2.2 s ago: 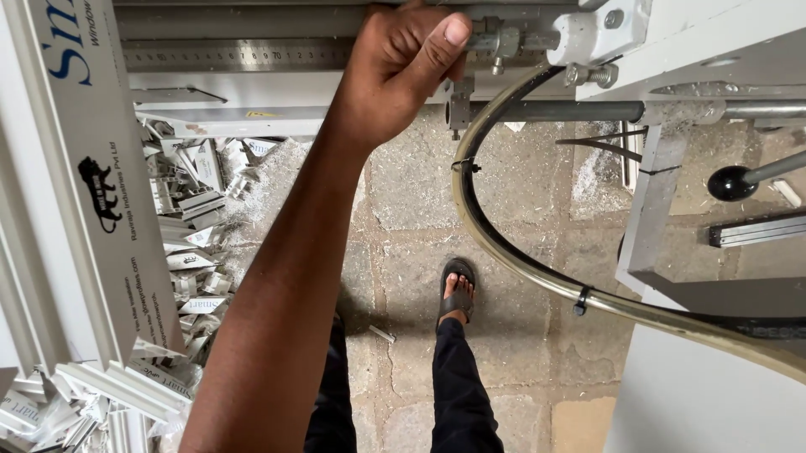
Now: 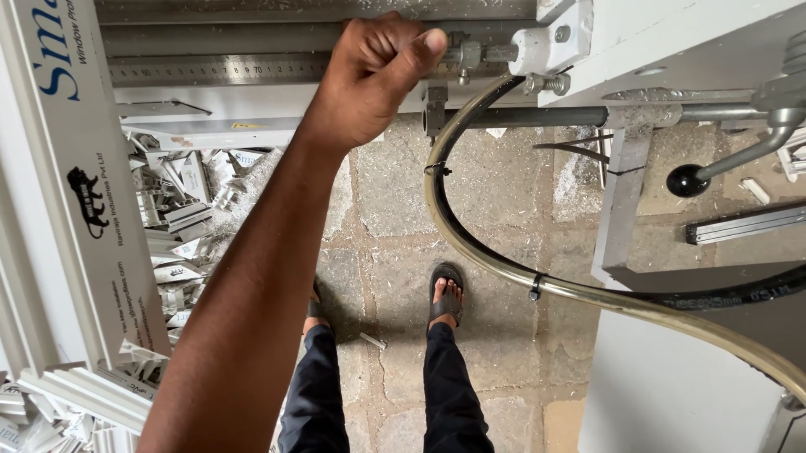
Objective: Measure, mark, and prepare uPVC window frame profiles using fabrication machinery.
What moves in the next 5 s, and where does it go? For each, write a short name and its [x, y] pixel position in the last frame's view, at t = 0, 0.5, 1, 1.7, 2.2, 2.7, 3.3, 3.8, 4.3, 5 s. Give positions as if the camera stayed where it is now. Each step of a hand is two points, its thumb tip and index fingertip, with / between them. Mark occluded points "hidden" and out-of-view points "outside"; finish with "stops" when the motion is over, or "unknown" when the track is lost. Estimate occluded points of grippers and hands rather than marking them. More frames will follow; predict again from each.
left hand: [435, 41]/[387, 89] [452, 49]/[415, 90] [466, 36]/[427, 93] [384, 25]/[379, 41] unknown

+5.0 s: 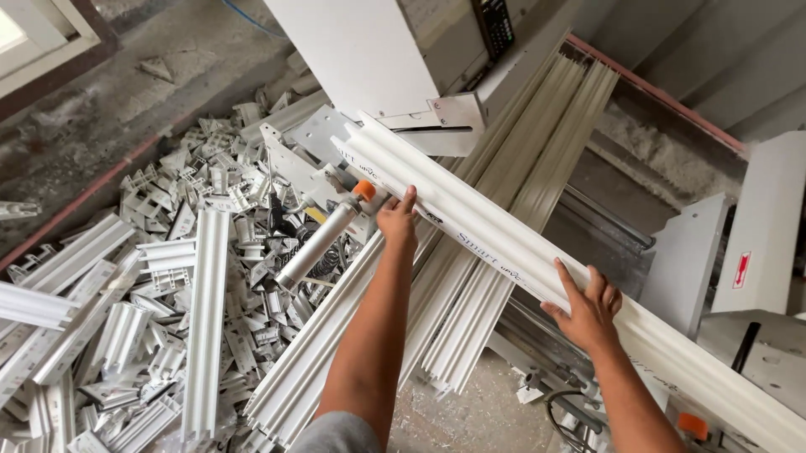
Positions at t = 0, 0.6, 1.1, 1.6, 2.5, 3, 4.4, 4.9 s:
white uPVC profile with notched ends: [586, 296] [592, 290] [542, 294] [560, 305] [583, 308] [549, 309] [649, 314] [649, 314]
left hand: [412, 187]/[407, 194] [408, 188]/[405, 194] [369, 188]/[354, 171] [368, 133]/[367, 135] [439, 184]/[437, 195] [567, 298]/[557, 249] outside outside
right hand: [542, 305]/[555, 265] [540, 297]/[551, 258] [548, 309]/[582, 290] [577, 320]/[607, 302] [608, 346]/[623, 322] [601, 355]/[610, 329] outside outside

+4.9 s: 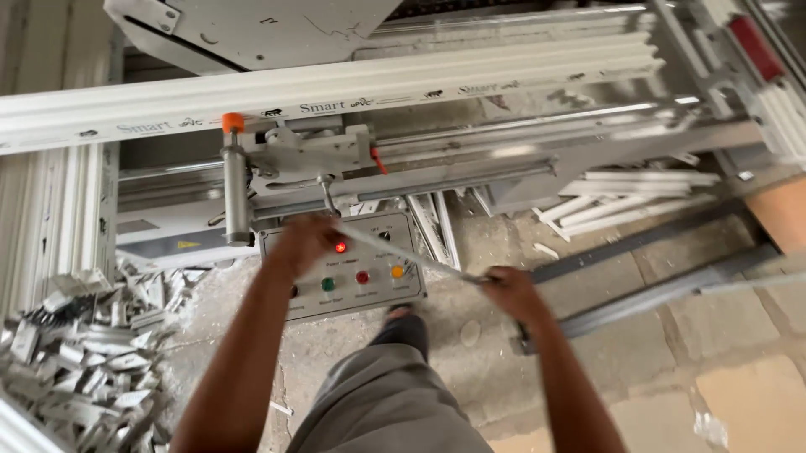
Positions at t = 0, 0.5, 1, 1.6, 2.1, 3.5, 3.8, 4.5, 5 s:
white uPVC profile with notched ends: [315, 91] [315, 91] [315, 91] [315, 91] [315, 91] [315, 91] [315, 91] [315, 91] [302, 142]
blue tape measure with black strap: [499, 282] [680, 223] [626, 210] outside [800, 155] [764, 194] [666, 195] [489, 299] [362, 390]
left hand: [332, 216]/[341, 224] [344, 177]/[355, 188] [351, 185]/[360, 189] [427, 216]/[425, 220] [473, 219]/[468, 220] [494, 183]/[494, 183] [587, 209]/[585, 217] [465, 296]/[467, 291] [381, 359]/[363, 387]
right hand: [479, 285]/[481, 286] [640, 230]/[652, 237] [598, 211]/[612, 218] [768, 179]/[778, 174] [762, 174]/[772, 174] [721, 213]/[715, 214] [643, 197]/[649, 207] [509, 273]/[484, 271] [523, 146]/[505, 78]

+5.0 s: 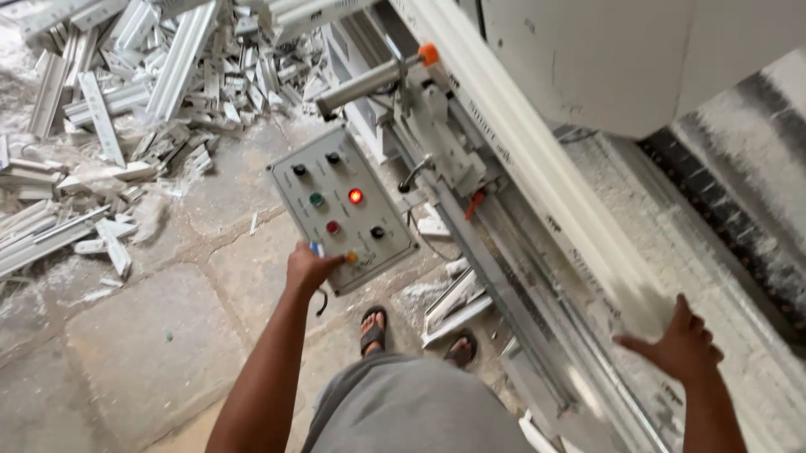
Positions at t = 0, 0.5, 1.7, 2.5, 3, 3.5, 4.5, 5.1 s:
white uPVC profile with notched ends: [516, 138] [480, 110] [545, 214] [412, 153] [207, 102] outside outside outside
blue tape measure with black strap: [312, 252] [295, 243] [285, 246] [421, 263] [213, 188] outside outside outside
left hand: [346, 258]/[315, 252] [330, 245]/[302, 246] [321, 245]/[298, 250] [440, 245]/[440, 244] [222, 152]/[235, 163] outside outside outside
right hand: [619, 340]/[687, 295] [631, 336]/[677, 298] [614, 350]/[652, 312] unknown

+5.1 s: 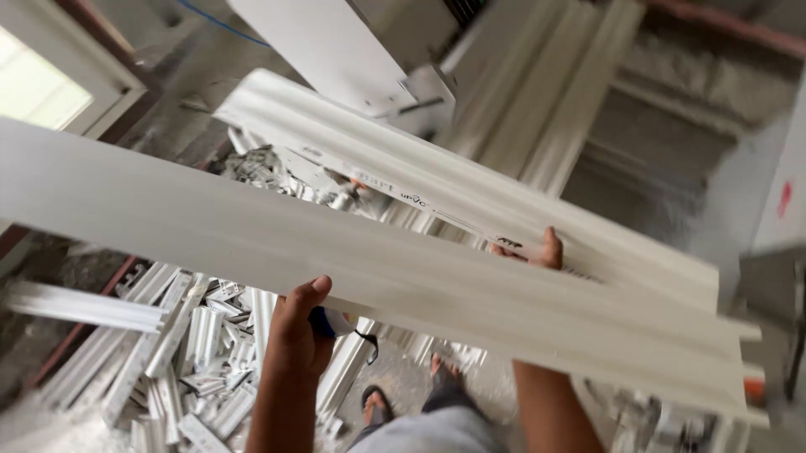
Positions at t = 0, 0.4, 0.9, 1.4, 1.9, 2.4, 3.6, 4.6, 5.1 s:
white uPVC profile with notched ends: [359, 271] [375, 302] [541, 261] [543, 236] [497, 206] [548, 248] [510, 216] [537, 231] [537, 224]
white uPVC profile with mitred ends: [472, 201] [553, 330] [511, 403] outside outside [505, 438] outside [427, 381] [433, 385]
blue tape measure with black strap: [332, 321] [347, 362] [508, 295] [501, 274] [496, 261] [519, 278] [519, 271] [504, 255] [499, 253]
left hand: [315, 289]/[328, 273] [355, 325]/[354, 297] [535, 252]/[535, 242] [542, 224]/[536, 215] [519, 215]/[506, 235] [536, 233]/[507, 247] [545, 223]/[519, 240] [509, 207]/[490, 227] [514, 210]/[492, 225]
right hand: [515, 244]/[543, 227] [585, 349]/[588, 322] [575, 396]/[535, 375] [577, 432]/[547, 401] [573, 420]/[534, 398] [577, 423]/[531, 401] [579, 417]/[542, 396] [584, 403]/[534, 399] [588, 402]/[547, 392]

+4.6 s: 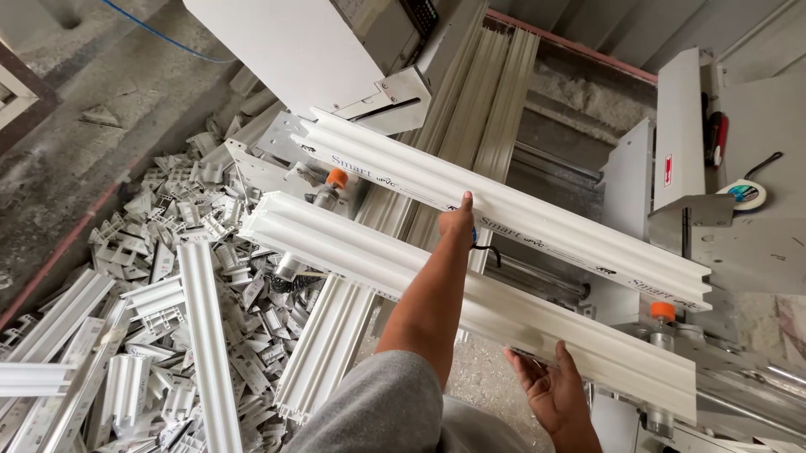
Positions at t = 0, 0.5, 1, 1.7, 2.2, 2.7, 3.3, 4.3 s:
white uPVC profile with notched ends: [497, 211] [497, 205] [453, 190] [530, 210] [528, 200] [515, 198] [490, 194] [511, 205]
white uPVC profile with mitred ends: [472, 302] [484, 296] [635, 310] stops
blue tape measure with black strap: [472, 237] [469, 235] [449, 231] [446, 217] hidden hidden [414, 213] hidden
left hand: [471, 193]/[456, 214] [477, 195]/[458, 212] [457, 186]/[446, 194] [447, 177]/[431, 184] [446, 168]/[432, 183] [432, 175]/[421, 191] [424, 171]/[409, 187] [422, 170]/[406, 184]
right hand: [564, 342]/[521, 353] [567, 339]/[531, 343] [544, 345]/[517, 367] [612, 255]/[620, 246] [613, 244]/[619, 239] [611, 246]/[617, 240] [618, 253]/[621, 244] [594, 251]/[600, 247]

